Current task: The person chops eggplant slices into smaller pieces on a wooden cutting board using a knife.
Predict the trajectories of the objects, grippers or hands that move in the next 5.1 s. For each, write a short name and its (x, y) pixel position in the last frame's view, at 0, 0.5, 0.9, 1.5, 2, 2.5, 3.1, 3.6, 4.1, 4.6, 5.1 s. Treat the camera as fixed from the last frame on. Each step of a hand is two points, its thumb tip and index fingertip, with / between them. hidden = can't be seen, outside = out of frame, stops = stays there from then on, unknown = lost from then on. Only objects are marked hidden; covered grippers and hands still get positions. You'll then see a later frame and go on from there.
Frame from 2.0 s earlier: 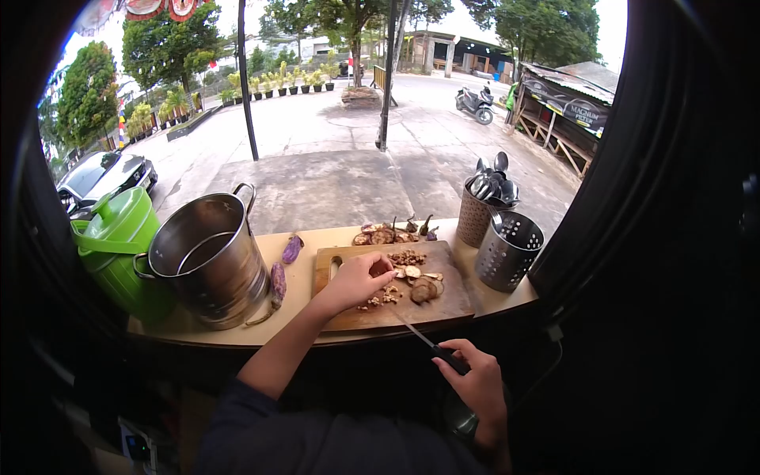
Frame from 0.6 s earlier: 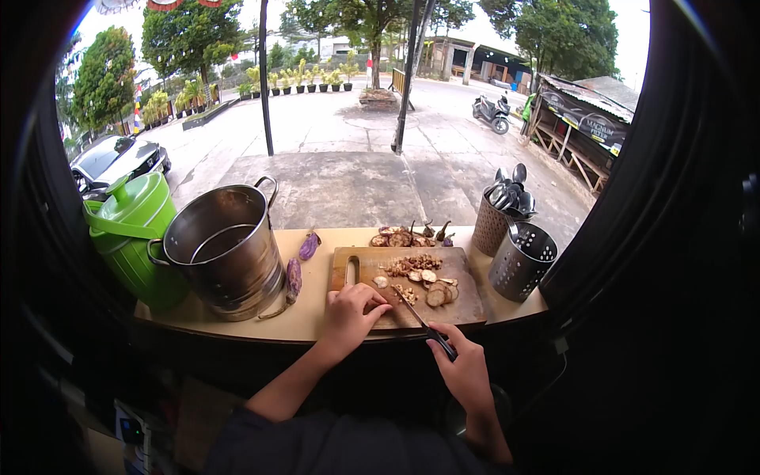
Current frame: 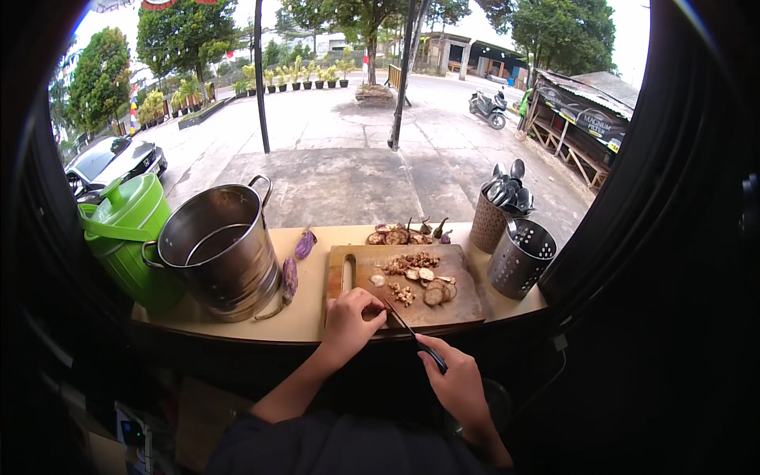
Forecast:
black-handled kitchen knife: (414, 337) (407, 328) (417, 336) (411, 326) (411, 337) (404, 323) (403, 334) (408, 320) (426, 321) stops
left hand: (385, 314)/(379, 311) (384, 313)/(379, 311) (381, 313)/(377, 309) (382, 313)/(377, 309) (380, 312)/(375, 309) (379, 312)/(375, 309) (377, 313)/(373, 309) (378, 310)/(374, 307) (391, 298)/(387, 294) (394, 295)/(401, 288) (395, 291)/(398, 280)
right hand: (421, 354)/(421, 336) (414, 343)/(414, 327) (424, 355)/(426, 336) (417, 343)/(418, 325) (418, 357)/(419, 338) (412, 342)/(411, 324) (409, 352)/(410, 334) (409, 335)/(412, 315) (428, 330)/(441, 315) stops

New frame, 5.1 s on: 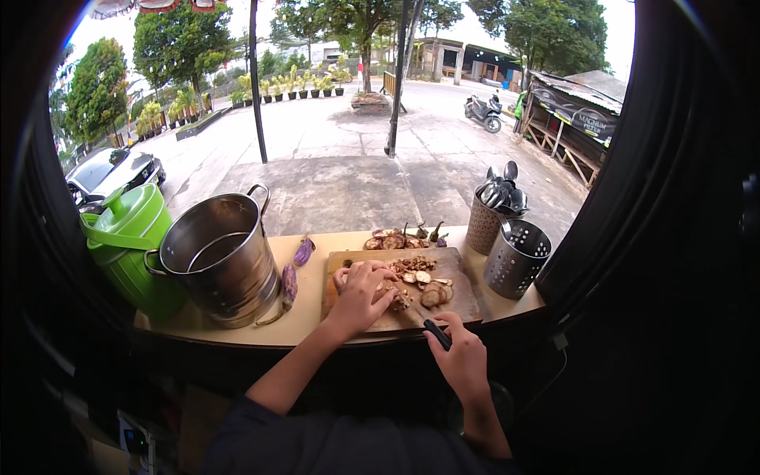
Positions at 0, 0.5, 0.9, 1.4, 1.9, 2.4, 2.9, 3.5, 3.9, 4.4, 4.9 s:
black-handled kitchen knife: (426, 322) (436, 328) (422, 329) (420, 329) (414, 331) (397, 325) (411, 337) (399, 330) (392, 319) (407, 332) (395, 324)
pale round eggplant slice: hidden (375, 285) (375, 296) stops
left hand: (392, 294)/(395, 283) (368, 287)/(371, 281) (371, 300)/(360, 293) (367, 303)/(363, 298) (374, 312)/(373, 305) stops
right hand: (427, 332)/(439, 318) (437, 338)/(450, 326) (426, 343)/(433, 328) (422, 342)/(428, 325) (422, 349)/(419, 328) (408, 343)/(405, 327) (419, 359)/(417, 339) (407, 349)/(404, 330) (401, 339)/(400, 324) (416, 352)/(414, 331) (404, 341)/(401, 325)

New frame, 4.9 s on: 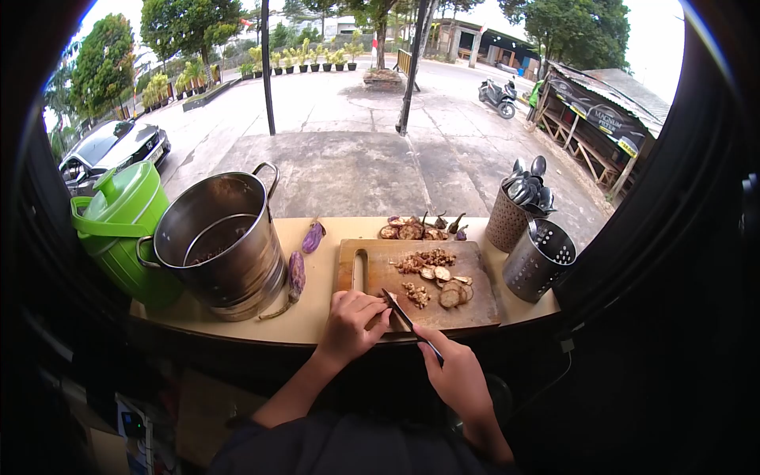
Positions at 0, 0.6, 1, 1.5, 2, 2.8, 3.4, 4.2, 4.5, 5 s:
black-handled kitchen knife: (413, 328) (433, 345) (420, 340) (406, 323) (426, 346) (435, 349) (421, 331) (398, 328) (388, 311) (402, 332)
pale round eggplant slice: (389, 298) (391, 300) (391, 299) (389, 299) (390, 300) (378, 310) (383, 306) (380, 304) (380, 305) (385, 309)
left hand: (387, 315)/(384, 308) (384, 313)/(386, 305) (382, 312)/(382, 307) (382, 313)/(380, 309) (381, 309)/(381, 304) (375, 316)/(366, 306) (383, 313)/(374, 303) stops
right hand: (421, 346)/(419, 329) (440, 365)/(438, 344) (428, 360)/(426, 338) (418, 341)/(415, 325) (437, 365)/(434, 344) (449, 371)/(444, 351) (425, 346)/(426, 327) (407, 349)/(404, 330) (395, 332)/(395, 317) (406, 346)/(407, 330)

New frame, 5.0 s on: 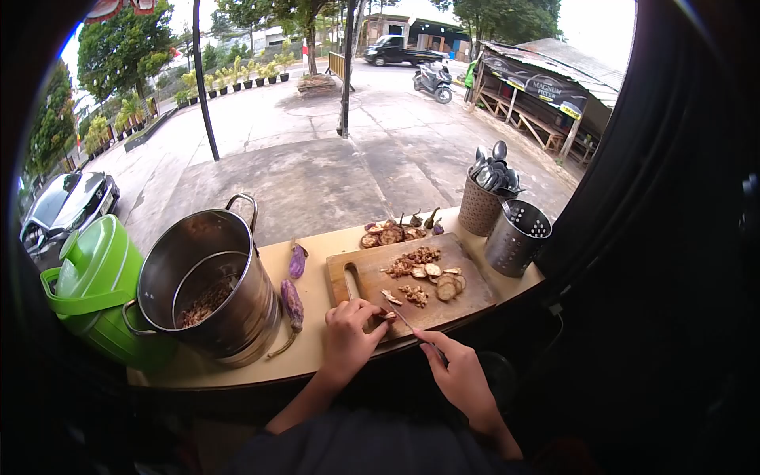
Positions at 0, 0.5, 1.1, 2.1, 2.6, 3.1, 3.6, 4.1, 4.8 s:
black-handled kitchen knife: (417, 334) (398, 324) (405, 331) (389, 317) (397, 315) (389, 314) (397, 315) (392, 321) (398, 315)
right hand: (425, 346)/(420, 331) (410, 343)/(406, 329) (412, 343)/(407, 326) (402, 334)/(397, 319) (407, 333)/(403, 317) (399, 330)/(394, 312) (407, 330)/(402, 312) (401, 334)/(396, 316) (405, 328)/(400, 310)

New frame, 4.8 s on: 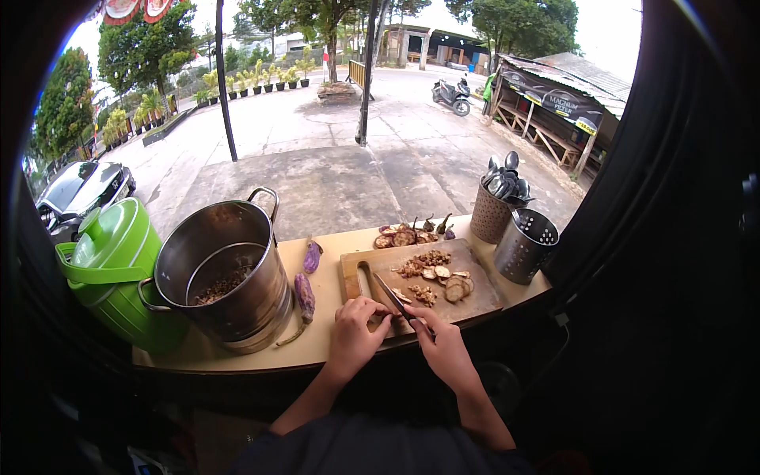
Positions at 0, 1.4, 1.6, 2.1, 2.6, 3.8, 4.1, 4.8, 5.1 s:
black-handled kitchen knife: (406, 311) (401, 314) (399, 311) (410, 308) (418, 305) (448, 325) (434, 328) stops
left hand: (387, 319)/(384, 313) (389, 320)/(385, 313) (390, 319)/(385, 313) (389, 318)/(387, 313) (409, 309)/(405, 303) (390, 305)/(386, 296) (390, 307)/(387, 294) (395, 309)/(392, 298) (397, 309)/(394, 303)
right hand: (413, 324)/(409, 307) (412, 327)/(406, 311) (408, 324)/(403, 311) (417, 322)/(413, 305) (429, 316)/(422, 306) (450, 337)/(455, 321) (439, 341)/(445, 325) stops

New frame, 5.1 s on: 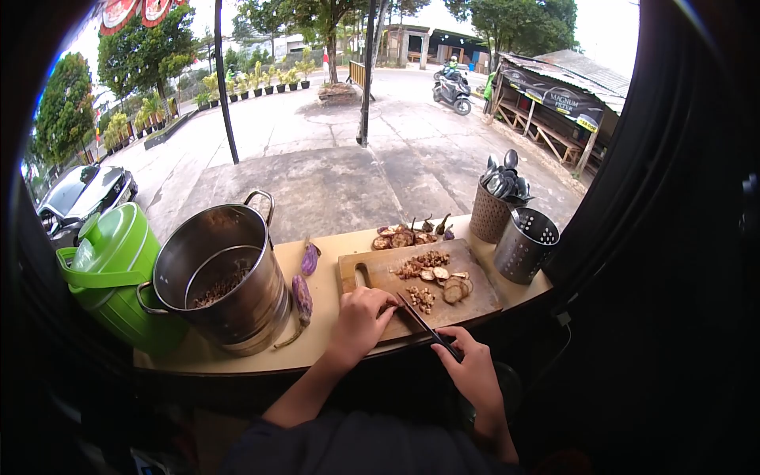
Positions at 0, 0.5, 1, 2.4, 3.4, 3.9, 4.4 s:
black-handled kitchen knife: (431, 331) (434, 323) (424, 326) (413, 323) stops
right hand: (434, 347)/(441, 332) (438, 341)/(441, 319) (429, 344)/(430, 325) (423, 339)/(421, 323) (415, 333)/(414, 317) (418, 343)/(417, 325) (417, 336)/(416, 318)

